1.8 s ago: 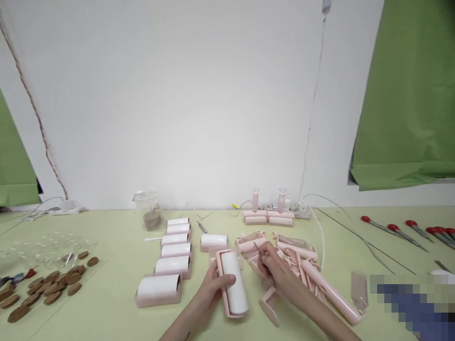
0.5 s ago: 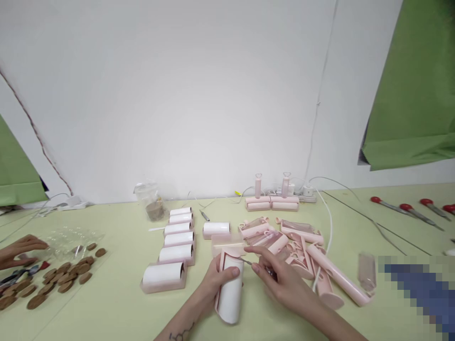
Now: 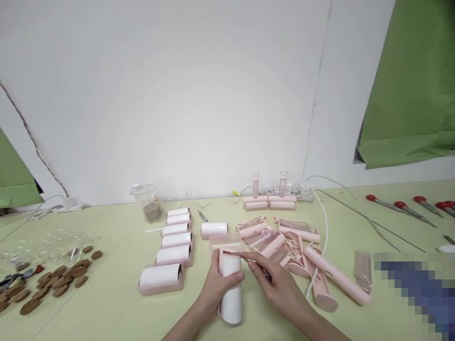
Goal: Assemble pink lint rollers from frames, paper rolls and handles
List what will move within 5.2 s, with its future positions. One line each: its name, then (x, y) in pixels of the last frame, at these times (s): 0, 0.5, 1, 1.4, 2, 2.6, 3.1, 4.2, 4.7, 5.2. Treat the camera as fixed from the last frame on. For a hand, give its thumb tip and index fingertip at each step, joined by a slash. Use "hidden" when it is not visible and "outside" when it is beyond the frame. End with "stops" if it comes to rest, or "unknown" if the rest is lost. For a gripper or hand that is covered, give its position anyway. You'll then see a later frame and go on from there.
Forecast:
white paper roll: (231, 289) (239, 326) (236, 292) (234, 274) (225, 266) (236, 268) (218, 261) (204, 261) (199, 256) (197, 253)
pink roller frame: (221, 275) (224, 337) (237, 311) (242, 270) (234, 259) (247, 263) (257, 247) hidden hidden hidden
thin metal prying tool: (256, 265) (242, 271) (258, 274) (259, 265) (250, 267) (258, 258) (271, 231) hidden (231, 279) (221, 272)
pink oval end cap: hidden hidden hidden hidden hidden hidden hidden (211, 310) (211, 310) (215, 282)
left hand: (242, 270)/(231, 253) (227, 251)/(228, 261) (238, 273)/(241, 264) (243, 281)/(240, 263) (233, 266)/(228, 252) (247, 259)/(239, 248) (227, 242)/(215, 235) (204, 236)/(205, 237) (202, 231)/(201, 231) (187, 231)/(186, 232)
right hand: (251, 264)/(239, 254) (243, 309)/(236, 268) (248, 291)/(245, 271) (250, 270)/(250, 267) (250, 267)/(250, 280) (251, 258)/(241, 241) (270, 232)/(266, 228) unknown

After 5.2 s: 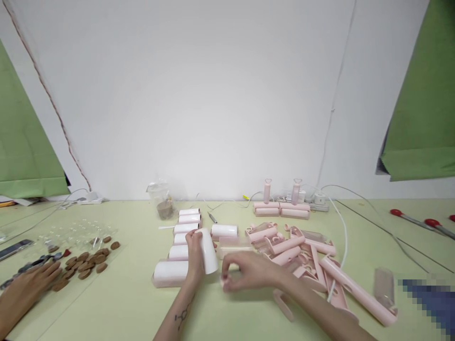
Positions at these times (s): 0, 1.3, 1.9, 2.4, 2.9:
white paper roll: (208, 251) (226, 252) (226, 251) (229, 251) (220, 245)
thin metal prying tool: (231, 272) (244, 250) (245, 252) (245, 238) (241, 240)
left hand: (199, 229)/(198, 230) (231, 259)/(236, 246) (232, 256)/(232, 243) (235, 258)/(229, 233) (225, 248)/(223, 235)
right hand: (228, 284)/(224, 278) (251, 253)/(257, 267) (250, 254)/(253, 262) (239, 246)/(240, 253) (245, 252)/(238, 243)

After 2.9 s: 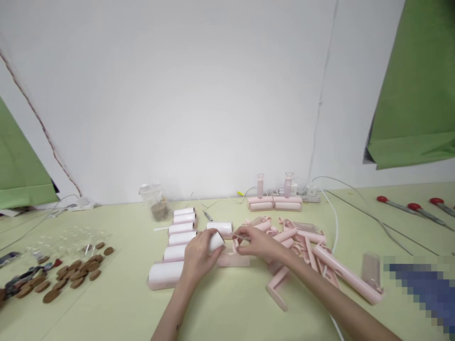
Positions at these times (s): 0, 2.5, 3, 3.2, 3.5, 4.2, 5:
white paper roll: (215, 242) (237, 252) (238, 252) (239, 252) (222, 246) (220, 228) (216, 228)
translucent pink roller cover: (235, 260) (240, 262) (240, 263) (241, 263) (226, 256) (223, 237) (219, 236)
pink roller frame: (260, 200) (260, 200) (260, 200) (260, 200) (260, 200) (260, 200) (251, 194)
translucent pink roller cover: (260, 206) (260, 206) (260, 206) (260, 206) (260, 206) (260, 206) (251, 199)
left hand: (220, 245)/(217, 233) (244, 260)/(245, 243) (244, 261)/(245, 244) (243, 261)/(244, 243) (221, 257)/(230, 239) (226, 240)/(227, 223) (229, 231)/(220, 214)
right hand: (240, 248)/(233, 239) outside unknown

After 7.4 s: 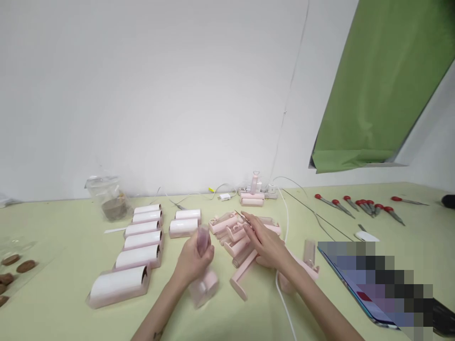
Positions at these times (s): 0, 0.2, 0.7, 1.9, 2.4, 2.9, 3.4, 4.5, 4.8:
thin metal prying tool: (243, 218) (250, 220) hidden hidden (257, 244) (244, 243) (231, 242) (226, 246) (232, 246)
pink roller frame: (209, 282) (218, 249) (214, 255) (216, 247) (221, 262) (211, 254) (213, 249) (213, 257) (217, 268)
white paper roll: hidden hidden hidden (205, 249) (210, 273) (197, 257) (201, 253) stops
translucent pink roller cover: (200, 293) (217, 263) (217, 269) hidden (202, 257) stops
translucent mauve roller handle: (203, 242) (205, 235) (211, 254) (245, 239) (244, 250) (254, 229) hidden (253, 240) (253, 240)
pink handle cap with loop: (240, 227) (250, 228) (263, 228) hidden hidden hidden hidden hidden hidden
left hand: (212, 245)/(209, 245) (212, 240)/(209, 228) (210, 261)/(206, 245) (194, 242)/(206, 242) (230, 273)/(214, 256) (210, 250)/(204, 242) (209, 254)/(205, 245) (216, 253)/(206, 247) (218, 254)/(207, 246)
right hand: (247, 227)/(241, 216) (245, 231)/(251, 218) (261, 225)/(272, 239) (237, 245)/(235, 235) (234, 242)/(238, 252) (255, 235)/(251, 230) (237, 241)/(227, 237) (225, 255)/(214, 235) (225, 251)/(224, 231)

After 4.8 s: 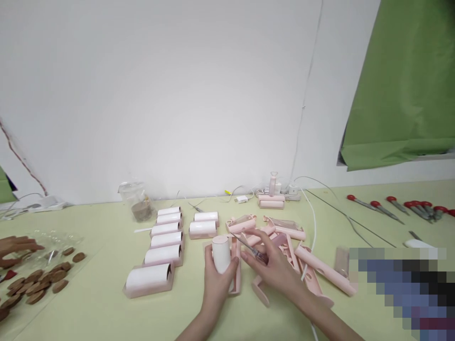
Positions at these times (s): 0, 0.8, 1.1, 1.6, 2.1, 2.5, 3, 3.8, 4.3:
thin metal prying tool: (250, 248) (252, 211) (229, 239) (228, 244) (230, 242) (230, 244) (246, 238) (223, 237) (287, 187)
pink roller frame: (236, 270) (244, 225) hidden hidden hidden hidden hidden hidden hidden
white paper roll: (221, 256) (201, 239) (203, 241) (206, 244) (207, 243) (208, 245) (204, 242) (213, 242) (219, 239)
left hand: (237, 256)/(225, 248) (212, 236)/(203, 228) (210, 242)/(203, 228) (211, 247)/(206, 229) (212, 247)/(206, 230) (213, 249)/(208, 230) (209, 248)/(203, 230) (222, 248)/(219, 231) (218, 250)/(219, 231)
right hand: (244, 252)/(242, 233) (253, 214)/(254, 214) (236, 240)/(230, 239) (236, 246)/(232, 255) (237, 244)/(240, 261) (236, 246)/(237, 259) (246, 232)/(245, 240) (220, 239)/(220, 247) (279, 193)/(271, 201)

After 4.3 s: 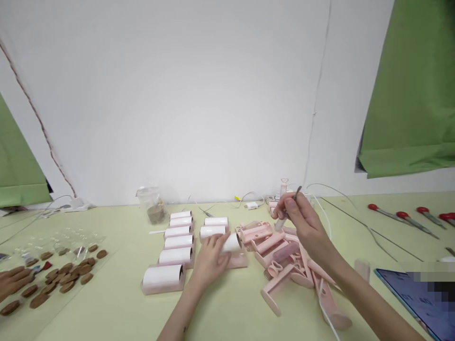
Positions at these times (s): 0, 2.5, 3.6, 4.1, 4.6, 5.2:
thin metal prying tool: (295, 194) outside hidden hidden hidden (270, 255)
white paper roll: (229, 243) (214, 242) (209, 244) stops
translucent pink roller cover: (237, 260) (217, 251) (208, 253) stops
pink lint roller with handle: (282, 197) (282, 197) (276, 202) (255, 199) (227, 275) (229, 281)
left hand: (228, 254)/(229, 236) (210, 249)/(214, 236) (232, 270)/(241, 269) (227, 251)/(218, 234) (241, 269)/(237, 272) (239, 274)/(237, 278)
right hand: (287, 200)/(280, 208) outside (278, 192)/(285, 180) (275, 186)/(281, 178) (264, 246)/(259, 248) (265, 258)/(260, 242)

